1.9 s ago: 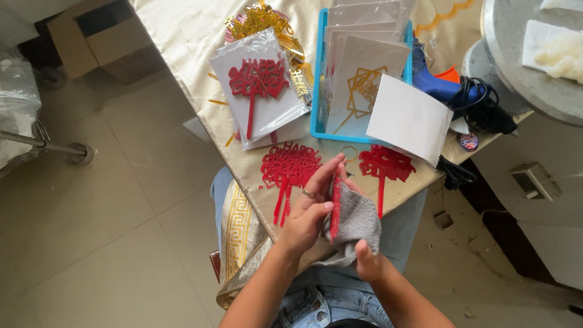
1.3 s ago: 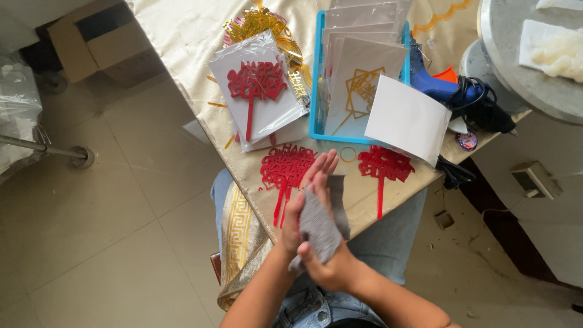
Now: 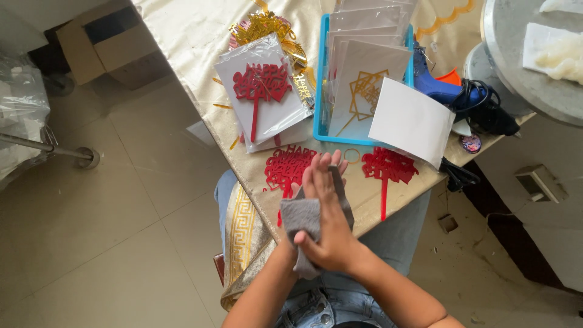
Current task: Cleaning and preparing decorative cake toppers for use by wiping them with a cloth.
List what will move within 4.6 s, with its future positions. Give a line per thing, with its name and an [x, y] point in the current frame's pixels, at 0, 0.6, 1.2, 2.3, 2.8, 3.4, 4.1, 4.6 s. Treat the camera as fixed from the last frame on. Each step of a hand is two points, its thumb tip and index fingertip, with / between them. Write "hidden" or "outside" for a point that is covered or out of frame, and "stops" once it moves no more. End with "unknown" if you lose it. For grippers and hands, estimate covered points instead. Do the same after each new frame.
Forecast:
grey cloth: [312, 219] [306, 224] [305, 237] [296, 220] [298, 230] [280, 260] [276, 264] [293, 251]
left hand: [306, 179]/[326, 152] [296, 180]/[323, 152] [280, 171]/[314, 150] [283, 173]/[321, 145] [284, 178]/[315, 146] [280, 172]/[317, 148] [275, 174]/[312, 148] [279, 193]/[292, 149]
right hand: [296, 234]/[317, 168] [294, 239]/[305, 170] [284, 254]/[267, 224] [283, 216]/[311, 155] [281, 225]/[306, 158] [266, 272]/[281, 200] [272, 257]/[284, 207] [316, 235]/[305, 214]

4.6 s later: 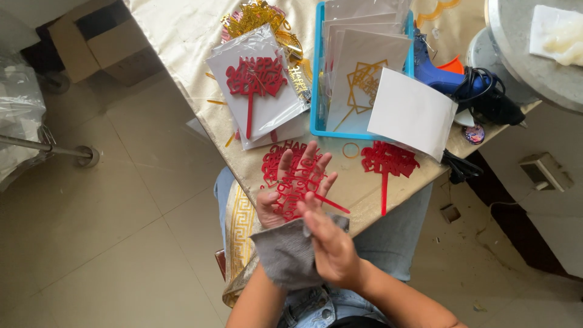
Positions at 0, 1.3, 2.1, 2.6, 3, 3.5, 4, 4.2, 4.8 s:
red lettered cake topper: [298, 185] [322, 166] [304, 158] [293, 161] [277, 164] [287, 167] [278, 164] [283, 163] [281, 161]
grey cloth: [291, 252] [330, 217] [330, 219] [346, 226] [338, 225] [333, 231] stops
left hand: [276, 194]/[288, 149] [307, 175]/[320, 170] [284, 158]/[304, 147] [281, 172]/[280, 147] [300, 176]/[252, 155] [304, 176]/[257, 154] [308, 179]/[318, 167] [313, 183]/[321, 171] [314, 176]/[324, 172]
right hand: [315, 235]/[302, 215] [330, 177]/[340, 155] [328, 200]/[337, 166] [357, 197]/[356, 184] [345, 198]/[354, 178] [334, 200]/[328, 203] [331, 188]/[316, 181] [334, 188]/[319, 182] [340, 197]/[319, 191]

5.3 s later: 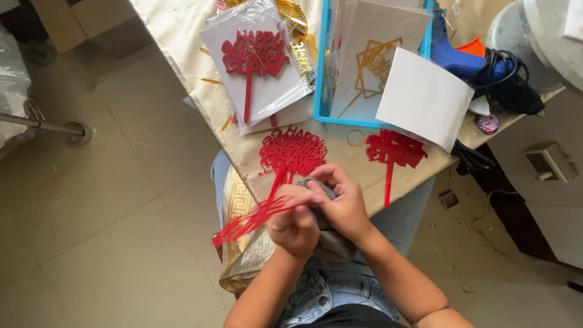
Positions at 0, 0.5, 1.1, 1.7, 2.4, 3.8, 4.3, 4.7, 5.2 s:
red lettered cake topper: [253, 220] [265, 150] [274, 142] [279, 139] [279, 137] [295, 131] [301, 130] stops
left hand: [299, 194]/[307, 187] [309, 171]/[313, 164] [313, 169]/[316, 162] [313, 167]/[311, 150] [312, 167]/[311, 149] [322, 170]/[321, 150] stops
right hand: [311, 188]/[311, 180] [332, 189]/[323, 189] [328, 186]/[324, 192] [329, 185]/[321, 190] [327, 186]/[319, 189] [331, 186]/[331, 192] stops

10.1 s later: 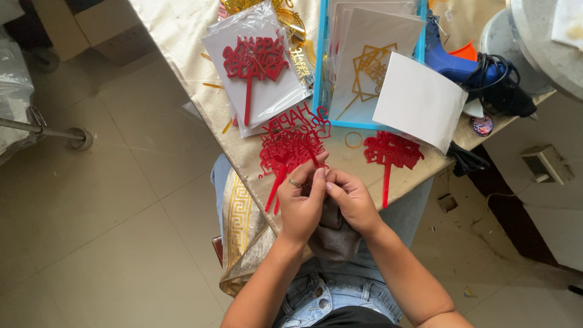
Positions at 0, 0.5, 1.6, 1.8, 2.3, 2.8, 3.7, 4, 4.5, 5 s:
red lettered cake topper: [298, 132] [286, 139] [261, 157] [259, 158] [261, 158] [269, 157] [273, 154] [274, 153] [292, 145] [319, 134]
grey cloth: [333, 233] [333, 233] [325, 225] stops
left hand: [322, 172]/[323, 154] [321, 171]/[324, 166] [302, 168]/[300, 156] [299, 168]/[297, 157] [301, 168]/[301, 158] [308, 169]/[309, 163] [311, 169]/[311, 160] [311, 169]/[311, 161] [314, 169]/[314, 157] [323, 174]/[323, 164]
right hand: [327, 184]/[323, 190] [326, 184]/[328, 193] [320, 186]/[323, 163] [317, 186]/[314, 166] [316, 186]/[317, 175] [317, 182]/[323, 176] [318, 183]/[321, 180] [319, 182]/[322, 183] [325, 180]/[329, 181] [339, 176]/[341, 175]

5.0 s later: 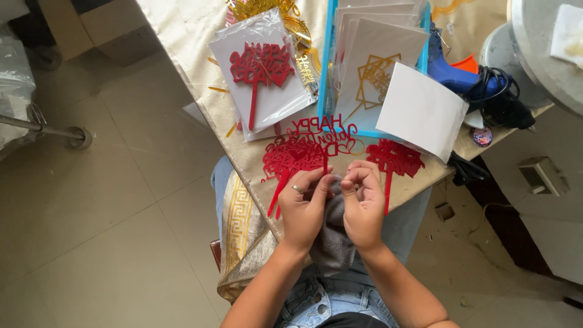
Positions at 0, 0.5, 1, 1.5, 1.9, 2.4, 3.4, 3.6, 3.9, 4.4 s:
red lettered cake topper: [325, 138] [342, 145] [359, 153] [352, 146] [336, 140] [327, 140] [347, 151] stops
left hand: [328, 178]/[328, 168] [328, 176]/[329, 170] [334, 177]/[335, 169] [333, 178]/[335, 174] [326, 175]/[330, 177] [316, 176]/[321, 182] [322, 178]/[326, 186] stops
right hand: [344, 180]/[346, 180] [390, 164]/[395, 165] [433, 150]/[438, 149] [421, 153]/[425, 149] [350, 179]/[374, 162] [344, 170]/[353, 155] [379, 148]/[383, 144] [380, 146]/[383, 142] [382, 144]/[385, 142] [384, 143]/[386, 140]

